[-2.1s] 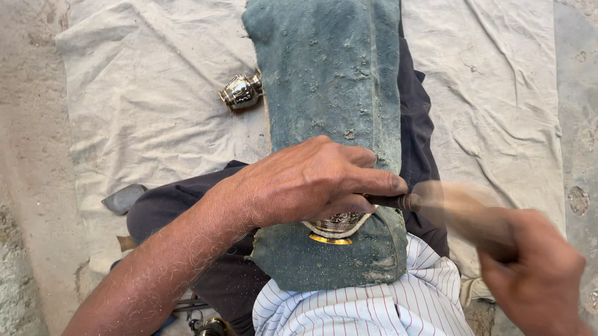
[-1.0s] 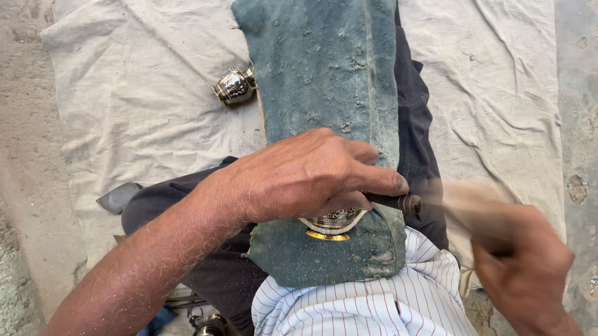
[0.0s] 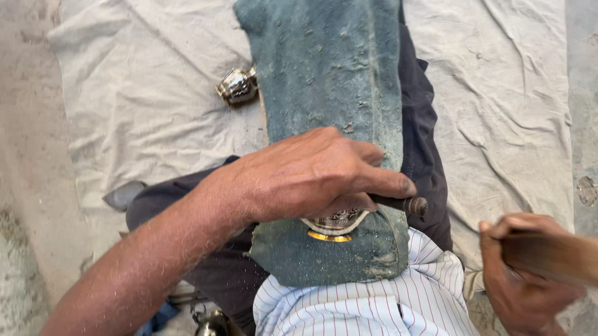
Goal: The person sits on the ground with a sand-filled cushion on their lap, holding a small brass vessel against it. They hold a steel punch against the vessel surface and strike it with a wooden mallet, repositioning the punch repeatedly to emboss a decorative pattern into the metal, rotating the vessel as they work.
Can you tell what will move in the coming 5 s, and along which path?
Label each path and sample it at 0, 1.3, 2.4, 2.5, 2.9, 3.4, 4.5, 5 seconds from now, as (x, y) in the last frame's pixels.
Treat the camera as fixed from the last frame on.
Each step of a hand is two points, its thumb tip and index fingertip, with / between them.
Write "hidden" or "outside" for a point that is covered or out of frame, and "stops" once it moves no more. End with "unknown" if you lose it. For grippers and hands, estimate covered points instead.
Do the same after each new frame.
wooden mallet: (556, 256) (540, 240) (466, 117) (457, 72) (476, 86) (502, 107) (554, 79) (446, 142)
steel punch: (397, 203) (397, 192) (349, 152) (345, 149) (349, 146) (357, 156) (345, 151) (306, 165)
engraved brass vase: (335, 214) (335, 214) (335, 214) (335, 214) (335, 214) (335, 214) (335, 214) (336, 185)
left hand: (366, 215)/(413, 192) (368, 214)/(405, 183) (355, 180)/(350, 139) (353, 181)/(346, 142) (352, 175)/(354, 127) (356, 185)/(367, 138) (354, 179)/(351, 137) (317, 190)/(309, 155)
right hand: (478, 224)/(501, 213) (483, 217)/(508, 202) (509, 125)/(505, 110) (512, 124)/(510, 113) (535, 116)/(549, 90) (529, 137)/(532, 110) (497, 167)/(501, 138) (414, 199)/(418, 162)

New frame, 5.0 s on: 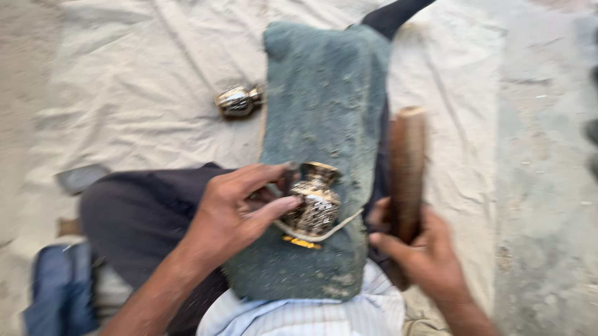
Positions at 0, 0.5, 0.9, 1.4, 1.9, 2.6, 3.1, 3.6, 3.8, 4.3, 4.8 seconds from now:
wooden mallet: (406, 191) (353, 207) (386, 211) (418, 180) (391, 170) (380, 169) (391, 159) (385, 175) (386, 170) (373, 186) (408, 136)
steel punch: (288, 182) (279, 191) (283, 189) (290, 185) (297, 183) (300, 186) (304, 183) (304, 186) (304, 185) (304, 199) (278, 187)
engraved brass vase: (312, 205) (306, 207) (315, 208) (329, 211) stops
left hand: (294, 207)/(292, 174) (283, 212)/(278, 182) (295, 210)/(289, 183) (311, 202)/(300, 188) (315, 201)/(305, 178) (313, 199)/(307, 167) (312, 198)/(310, 169) (315, 197)/(313, 174) (314, 199)/(311, 171) (316, 203)/(309, 182) (306, 199)/(297, 177)
right hand: (373, 237)/(381, 205) (331, 244)/(335, 205) (358, 240)/(360, 209) (410, 245)/(419, 212) (448, 199)/(442, 156) (442, 198)/(439, 158) (442, 196)/(436, 167) (443, 197)/(438, 163) (441, 198)/(439, 160) (416, 200)/(420, 175) (407, 200)/(417, 176)

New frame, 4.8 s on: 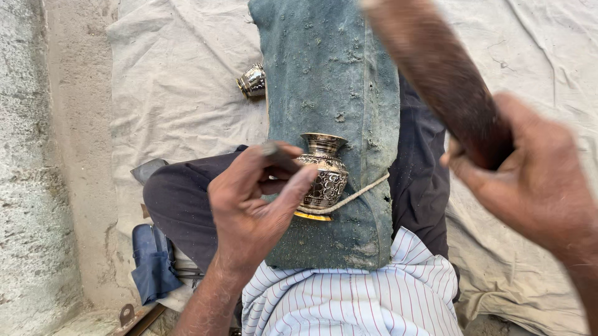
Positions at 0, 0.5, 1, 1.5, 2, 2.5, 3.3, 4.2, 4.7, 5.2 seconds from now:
wooden mallet: (444, 79) (468, 174) (444, 191) (502, 169) (453, 173) (461, 173) (535, 151) (412, 221) (412, 221) (427, 209)
steel punch: (283, 161) (373, 164) (372, 172) (356, 163) (363, 170) (359, 166) (354, 171) (322, 106) (224, 161) (275, 166)
left hand: (313, 169)/(301, 149) (358, 184)/(379, 151) (357, 190)/(378, 163) (350, 187)/(360, 153) (347, 189)/(362, 158) (346, 188)/(359, 160) (344, 190)/(353, 160) (333, 119)/(329, 128) (223, 172)/(215, 172) (291, 193)/(291, 162)
right hand: (449, 158)/(461, 128) (432, 218)/(447, 200) (447, 216)/(461, 195) (444, 213)/(459, 194) (459, 207)/(474, 184) (457, 211)/(470, 188) (466, 200)/(488, 174) outside/(369, 335) (436, 240)/(446, 202) (420, 240)/(436, 204)

